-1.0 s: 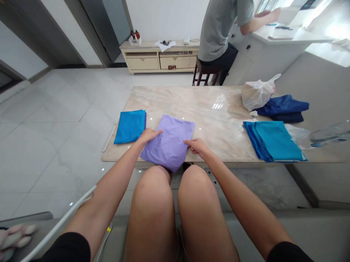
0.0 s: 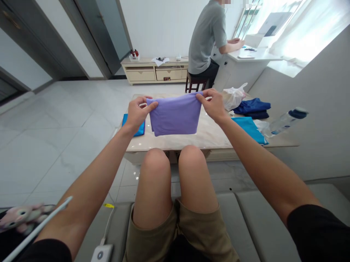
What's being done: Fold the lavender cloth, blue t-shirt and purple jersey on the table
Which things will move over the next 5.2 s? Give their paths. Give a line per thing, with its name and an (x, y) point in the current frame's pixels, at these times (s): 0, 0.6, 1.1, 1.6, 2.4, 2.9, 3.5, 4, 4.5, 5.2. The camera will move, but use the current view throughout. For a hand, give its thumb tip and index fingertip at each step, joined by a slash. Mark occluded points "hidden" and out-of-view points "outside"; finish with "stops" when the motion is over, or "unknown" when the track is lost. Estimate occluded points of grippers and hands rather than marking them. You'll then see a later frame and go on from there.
lavender cloth: (175, 115) (175, 118) (178, 130) (177, 130) (180, 130) (180, 130) (179, 130) (176, 132) (176, 130) (177, 124)
left hand: (158, 102)/(152, 105) (155, 107)/(151, 110) (158, 128)/(157, 129) (169, 136)/(170, 138) (160, 139)/(162, 145) (168, 133)/(168, 138) (169, 129)/(167, 132) (168, 133)/(165, 129) (175, 139)/(178, 134) (167, 111)/(169, 110)
right hand: (196, 94)/(198, 97) (194, 99)/(196, 103) (194, 120)/(193, 122) (188, 130)/(192, 133) (171, 140)/(170, 135) (168, 138)/(168, 139) (191, 130)/(194, 133) (188, 133)/(191, 136) (186, 127)/(185, 128) (186, 112)/(187, 112)

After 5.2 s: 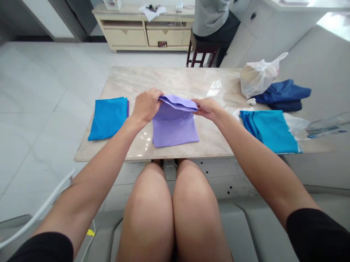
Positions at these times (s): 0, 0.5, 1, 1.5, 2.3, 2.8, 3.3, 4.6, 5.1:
lavender cloth: (176, 121) (177, 128) (175, 131) (189, 134) (301, 171) (275, 128) stops
left hand: (160, 101)/(164, 100) (160, 140)/(165, 138) (152, 153)/(154, 155) (144, 197)/(149, 194) (159, 237)/(173, 227) unknown
right hand: (189, 102)/(191, 103) (193, 133)/(196, 129) (186, 121)/(193, 118) (208, 133)/(214, 130) outside (291, 161)/(301, 164) (261, 213)/(251, 203) (174, 240)/(185, 212) unknown

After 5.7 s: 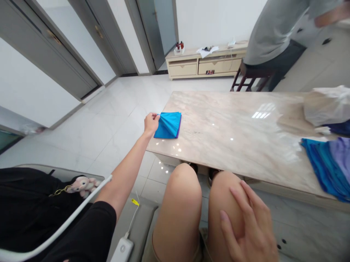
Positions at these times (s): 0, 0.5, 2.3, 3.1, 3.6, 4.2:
blue t-shirt: (168, 125) (182, 120) (235, 71) (224, 136) (220, 138) (223, 134)
left hand: (159, 116)/(159, 116) (203, 36)/(191, 46) (184, 65)/(181, 62) (196, 152)/(189, 140) (196, 150)/(187, 149) (193, 150)/(192, 147)
right hand: (224, 211)/(233, 185) (223, 215)/(230, 191) outside/(344, 27) (254, 159)/(256, 160) (247, 168)/(247, 163) (251, 146)/(245, 145)

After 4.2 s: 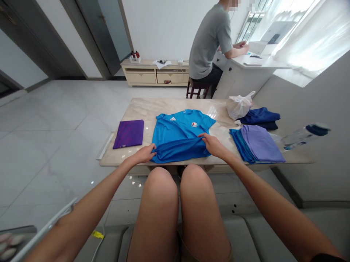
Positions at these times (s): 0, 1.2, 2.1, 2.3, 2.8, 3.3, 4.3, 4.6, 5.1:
blue t-shirt: (181, 135) (183, 111) (184, 134) stops
left hand: (158, 154)/(157, 152) (146, 117)/(151, 114) (149, 180)/(151, 170) (160, 221)/(149, 199) (138, 260)/(132, 225) (164, 258)/(142, 230) outside/(124, 238) stops
right hand: (201, 141)/(197, 141) (224, 117)/(215, 112) (209, 176)/(205, 163) (205, 210)/(220, 185) outside/(234, 228) (203, 252)/(233, 217) (209, 243)/(240, 216) (210, 241)/(240, 215) (215, 243)/(247, 220)

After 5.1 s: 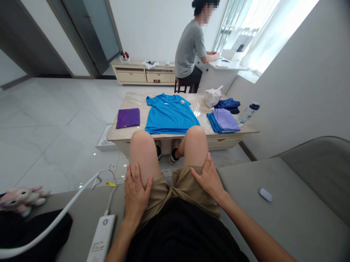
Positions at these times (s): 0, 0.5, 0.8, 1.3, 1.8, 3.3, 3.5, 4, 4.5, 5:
blue t-shirt: (171, 114) (171, 114) (171, 114) (171, 114) (171, 112) (170, 117) (170, 120) (171, 122) stops
left hand: (151, 176)/(136, 163) (152, 175)/(138, 162) (149, 172)/(140, 159) (154, 157)/(157, 152) (159, 132)/(159, 130) (144, 116)/(141, 120) (142, 126)/(140, 129) (141, 123)/(136, 123) (152, 120)/(151, 119) (153, 129)/(151, 130)
right hand: (191, 166)/(209, 152) (202, 165)/(220, 154) (203, 164)/(219, 154) (208, 149)/(213, 143) (189, 132)/(188, 131) (196, 118)/(198, 120) (198, 127)/(200, 129) (189, 120)/(191, 122) (188, 118)/(187, 118) (188, 123)/(190, 126)

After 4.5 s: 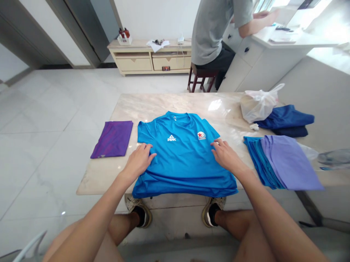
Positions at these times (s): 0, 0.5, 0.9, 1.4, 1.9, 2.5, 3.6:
blue t-shirt: (182, 156) (181, 163) (179, 162) (176, 170) (176, 173) (175, 180) (183, 182)
left hand: (153, 154)/(151, 148) (153, 172)/(150, 174) (165, 152)/(165, 142) (160, 154)/(162, 146) (160, 157)/(159, 155) (168, 162)/(167, 163) (158, 158)/(152, 160)
right hand: (213, 150)/(210, 146) (214, 160)/(216, 164) (197, 151)/(194, 144) (197, 155)/(186, 152) (194, 155)/(193, 154) (184, 165)/(183, 163) (208, 161)/(218, 160)

